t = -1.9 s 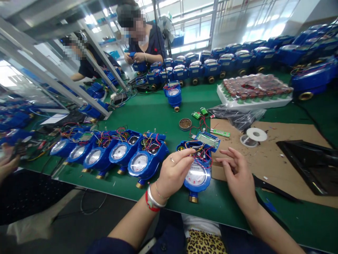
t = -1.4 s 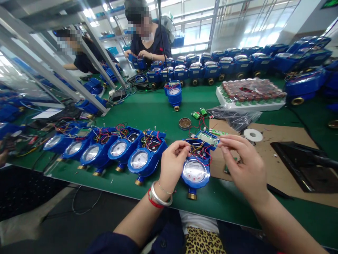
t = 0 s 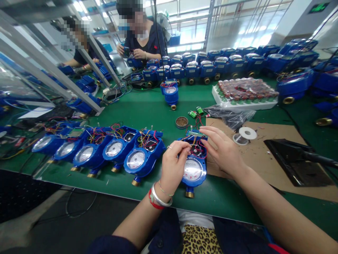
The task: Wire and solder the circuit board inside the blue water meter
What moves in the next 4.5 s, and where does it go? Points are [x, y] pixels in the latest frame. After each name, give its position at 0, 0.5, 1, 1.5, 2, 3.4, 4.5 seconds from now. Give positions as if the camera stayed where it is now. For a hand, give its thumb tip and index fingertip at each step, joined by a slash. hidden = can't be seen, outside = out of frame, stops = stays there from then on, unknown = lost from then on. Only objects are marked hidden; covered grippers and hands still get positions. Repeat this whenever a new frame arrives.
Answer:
green circuit board with LCD: [197, 135] [196, 132] [203, 137] [199, 135] [198, 143] [194, 144] [174, 171]
left hand: [188, 148]/[192, 149] [190, 149]/[193, 150] [189, 150]/[192, 151] [185, 150]/[187, 151] [181, 156]/[183, 155] [186, 161]/[188, 160] [177, 156]/[176, 143]
right hand: [204, 141]/[199, 132] [211, 140]/[201, 137] [216, 147]/[210, 149] [207, 144]/[207, 144] [208, 152]/[208, 153] [203, 154]/[201, 151] [209, 173]/[214, 155]

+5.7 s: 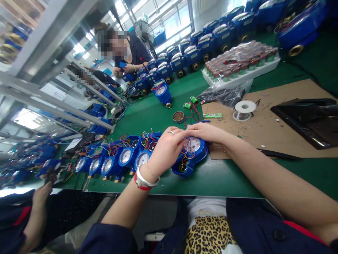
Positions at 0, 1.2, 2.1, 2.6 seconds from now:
blue water meter: [191, 154] [187, 156] [181, 156] [178, 156]
left hand: [186, 142]/[194, 135] [177, 146]/[179, 146] [172, 143]/[171, 144] [169, 142]/[170, 146]
right hand: [186, 134]/[186, 139] [182, 129]/[178, 135] [182, 136]/[178, 135] [177, 145]/[173, 147]

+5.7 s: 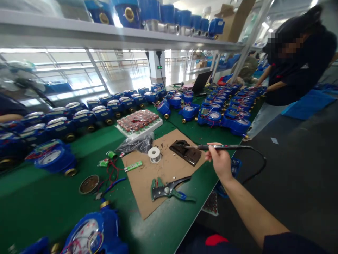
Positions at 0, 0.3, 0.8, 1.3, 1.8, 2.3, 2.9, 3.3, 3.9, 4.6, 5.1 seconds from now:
black soldering iron: [222, 147] [196, 158] [178, 165] [176, 166] [108, 199] outside [89, 232] [86, 234] [91, 231] [94, 228] [92, 227]
right hand: [209, 146]/[207, 145] [199, 155]/[197, 155] [183, 165]/[183, 164] [182, 165]/[182, 164] [155, 173]/[151, 162] [125, 209]/[126, 202] [126, 219]/[127, 212] [126, 223]/[125, 217] [129, 220]/[128, 214] [128, 222]/[128, 215] [130, 219]/[129, 213]

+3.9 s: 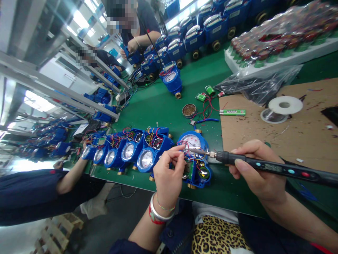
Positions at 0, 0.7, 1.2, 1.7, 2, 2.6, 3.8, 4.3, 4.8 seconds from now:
left hand: [182, 155]/[183, 157] [182, 154]/[183, 156] [182, 154]/[182, 156] [182, 155]/[183, 157] [184, 158]/[186, 159] [189, 164]/[193, 164] [190, 161]/[190, 154] [180, 164]/[179, 154] [189, 161]/[190, 159]
right hand: [231, 161]/[233, 156] [230, 162]/[232, 156] [235, 162]/[236, 156] [239, 160]/[241, 153] [243, 159]/[244, 151] [248, 154]/[251, 146] unknown

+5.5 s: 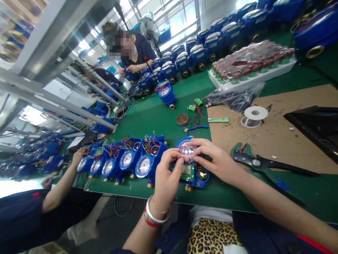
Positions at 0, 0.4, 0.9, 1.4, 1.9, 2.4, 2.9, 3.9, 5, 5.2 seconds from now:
green lighter: [219, 120] [219, 120] [219, 120] [219, 120] [219, 120] [219, 120] [219, 120] [215, 151] [215, 154] [213, 158]
right hand: [194, 158]/[192, 159] [196, 158]/[195, 159] [196, 159]/[194, 160] [195, 159]/[193, 160] [195, 158]/[189, 155] [196, 156]/[190, 151] [214, 139]/[206, 135] [211, 152]/[209, 152] [219, 140]/[206, 156] [213, 141]/[206, 162]

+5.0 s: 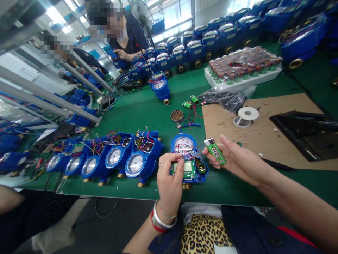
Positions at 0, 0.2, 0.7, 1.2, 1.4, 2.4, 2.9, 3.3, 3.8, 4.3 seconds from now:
green lighter: [215, 152] [214, 155] [211, 153] [212, 155] [212, 157] [211, 163] [212, 162] [213, 162] stops
left hand: [181, 160]/[181, 157] [181, 161]/[182, 158] [181, 161]/[182, 159] [180, 161]/[182, 159] [181, 161]/[182, 159] [187, 165]/[189, 165] stops
right hand: [219, 137]/[205, 154] [213, 138]/[205, 160] [210, 138]/[203, 157] [208, 148]/[207, 159] [202, 141]/[210, 164] [201, 154]/[207, 165] [200, 152]/[208, 164] [201, 153]/[207, 164] [201, 155]/[207, 166] [201, 156]/[207, 169]

